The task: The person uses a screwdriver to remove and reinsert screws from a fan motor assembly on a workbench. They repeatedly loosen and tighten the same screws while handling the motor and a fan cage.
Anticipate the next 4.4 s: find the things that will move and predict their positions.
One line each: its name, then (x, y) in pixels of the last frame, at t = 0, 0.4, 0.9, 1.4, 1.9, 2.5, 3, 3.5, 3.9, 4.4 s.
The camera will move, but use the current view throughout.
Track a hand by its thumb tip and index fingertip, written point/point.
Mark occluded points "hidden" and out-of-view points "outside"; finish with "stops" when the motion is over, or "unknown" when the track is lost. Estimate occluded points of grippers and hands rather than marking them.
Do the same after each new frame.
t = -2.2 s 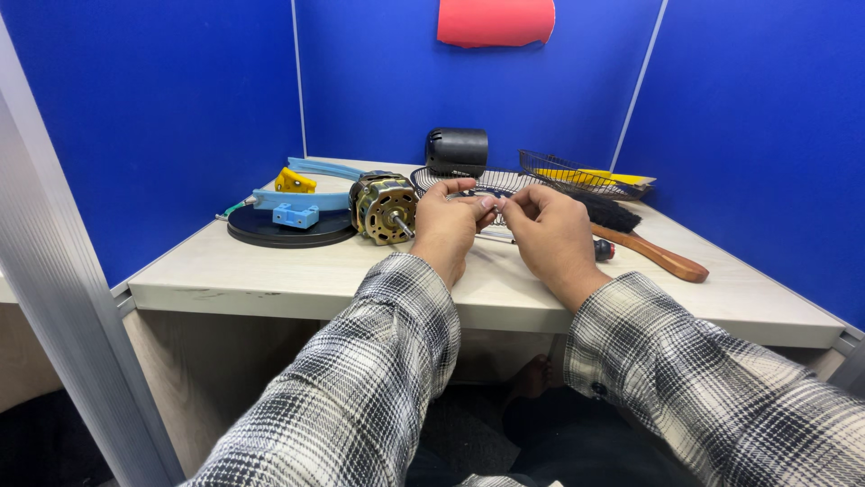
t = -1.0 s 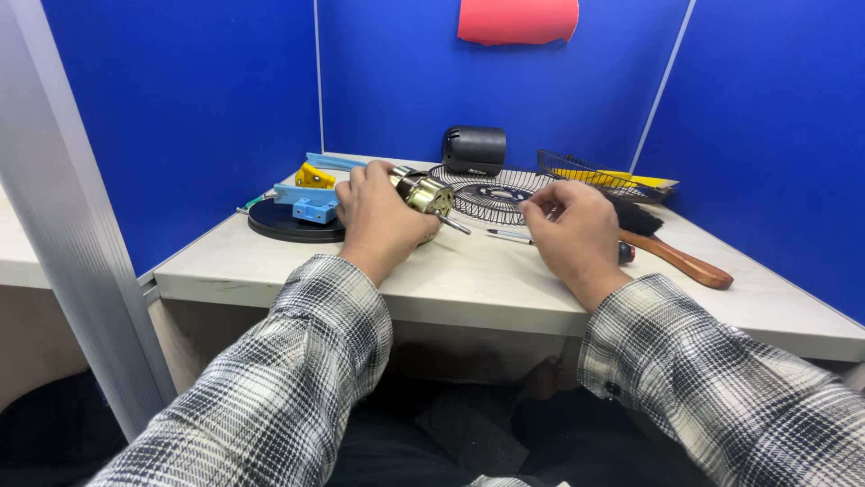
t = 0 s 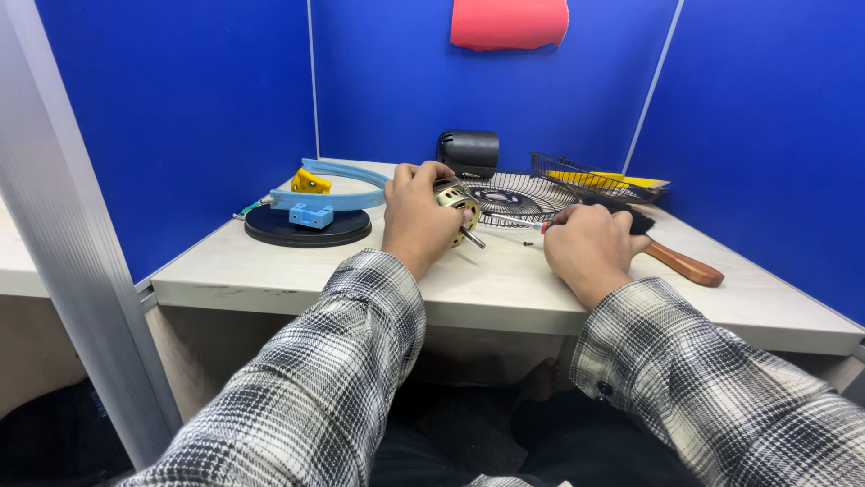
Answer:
red and black screwdriver: (547, 229) (526, 233) (523, 233) (528, 240) (531, 238) (531, 238) (532, 235) (538, 228) (515, 218) (534, 231)
left hand: (469, 214)/(452, 180) (446, 202)/(442, 180) (466, 213)/(440, 181) (461, 211)/(443, 179) (468, 215)/(449, 184) stops
right hand: (564, 236)/(553, 227) (533, 216)/(507, 226) (518, 232)/(507, 248) (526, 225)/(524, 257) (529, 221)/(528, 253) (530, 221)/(527, 253) (532, 219)/(530, 246) (516, 219)/(523, 250) (512, 240)/(534, 239) (523, 217)/(517, 249)

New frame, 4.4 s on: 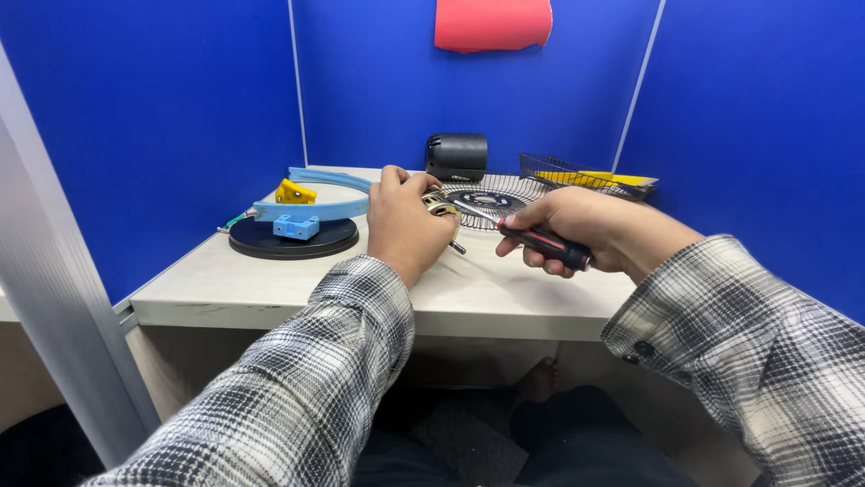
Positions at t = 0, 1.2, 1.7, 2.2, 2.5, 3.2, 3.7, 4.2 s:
red and black screwdriver: (519, 233) (520, 221) (518, 207) (522, 213) (524, 212) (521, 207) (521, 201) (523, 210)
right hand: (509, 219)/(504, 251) (510, 217)/(528, 229) (528, 199)/(545, 206) (565, 182)/(569, 200) (547, 213)/(567, 195) (557, 191)/(587, 185) (559, 201)/(592, 182) (569, 210)/(588, 214)

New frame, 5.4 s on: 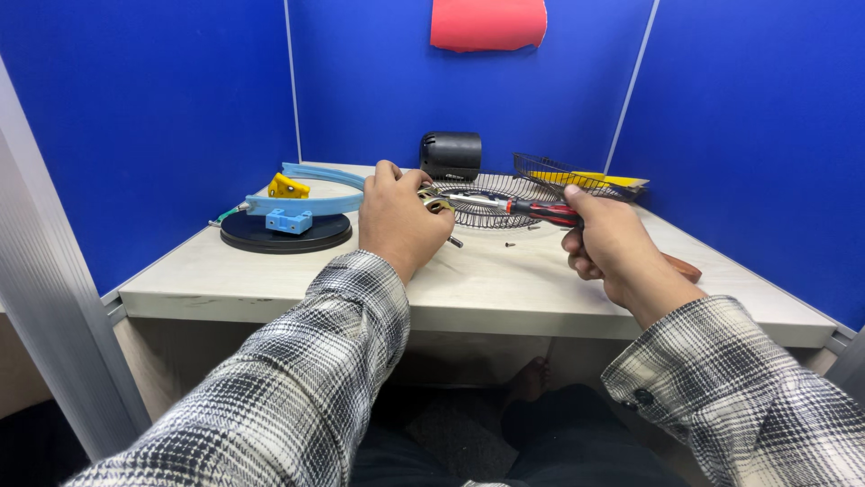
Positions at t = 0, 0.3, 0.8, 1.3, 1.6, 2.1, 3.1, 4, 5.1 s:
brass-colored fan motor: (432, 203) (433, 204) (436, 206) (439, 206) (442, 207) (451, 212) stops
red and black screwdriver: (522, 208) (521, 211) (524, 208) (534, 210) (523, 208) (487, 242) hidden hidden hidden
left hand: (449, 213)/(427, 186) (448, 213)/(422, 181) (449, 215)/(429, 188) (453, 215)/(433, 186) (454, 215)/(434, 183) (463, 215)/(447, 186) (472, 210)/(447, 184) (474, 213)/(449, 193) (473, 213)/(446, 195)
right hand: (570, 190)/(565, 221) (566, 188)/(561, 221) (561, 204)/(593, 192) (581, 200)/(590, 195) (550, 212)/(560, 200) (492, 209)/(486, 211) (473, 197)/(469, 209) stops

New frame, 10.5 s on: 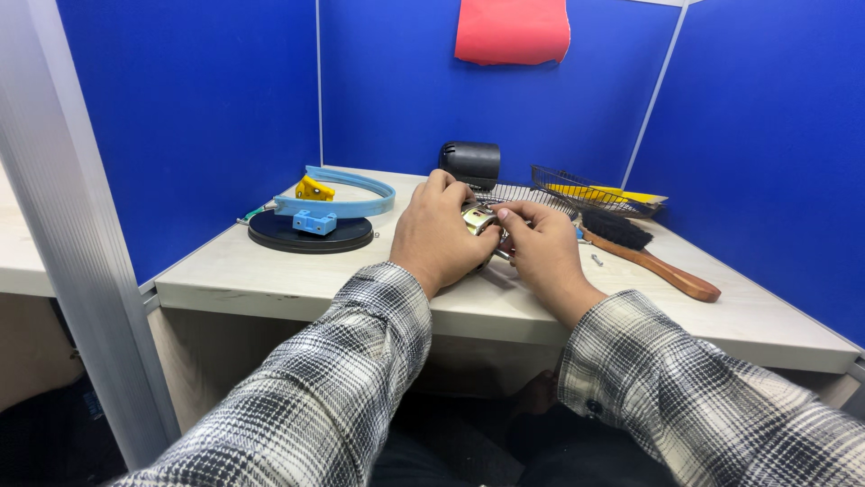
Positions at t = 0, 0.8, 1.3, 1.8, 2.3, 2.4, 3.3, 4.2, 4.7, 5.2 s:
brass-colored fan motor: (477, 223) (484, 226) (477, 238) (483, 253) stops
long silver screw: (492, 215) (496, 211) (509, 212) (506, 219) (511, 218) (511, 218) (518, 208) stops
left hand: (495, 226)/(469, 205) (503, 235)/(475, 206) (494, 199)/(454, 185) (381, 222)/(376, 219) (387, 218)/(389, 218) (402, 176)/(405, 177) (510, 192)/(513, 190) (517, 202)/(515, 199) (516, 199)/(514, 195) (516, 193)/(514, 198)
right hand: (502, 213)/(492, 214) (500, 208)/(498, 218) (524, 207)/(520, 215) (516, 224)/(515, 218) (526, 225)/(525, 212) (527, 222)/(525, 209) (529, 204)/(519, 206) (525, 205)/(516, 207) (526, 204)/(516, 210) (518, 208)/(513, 208)

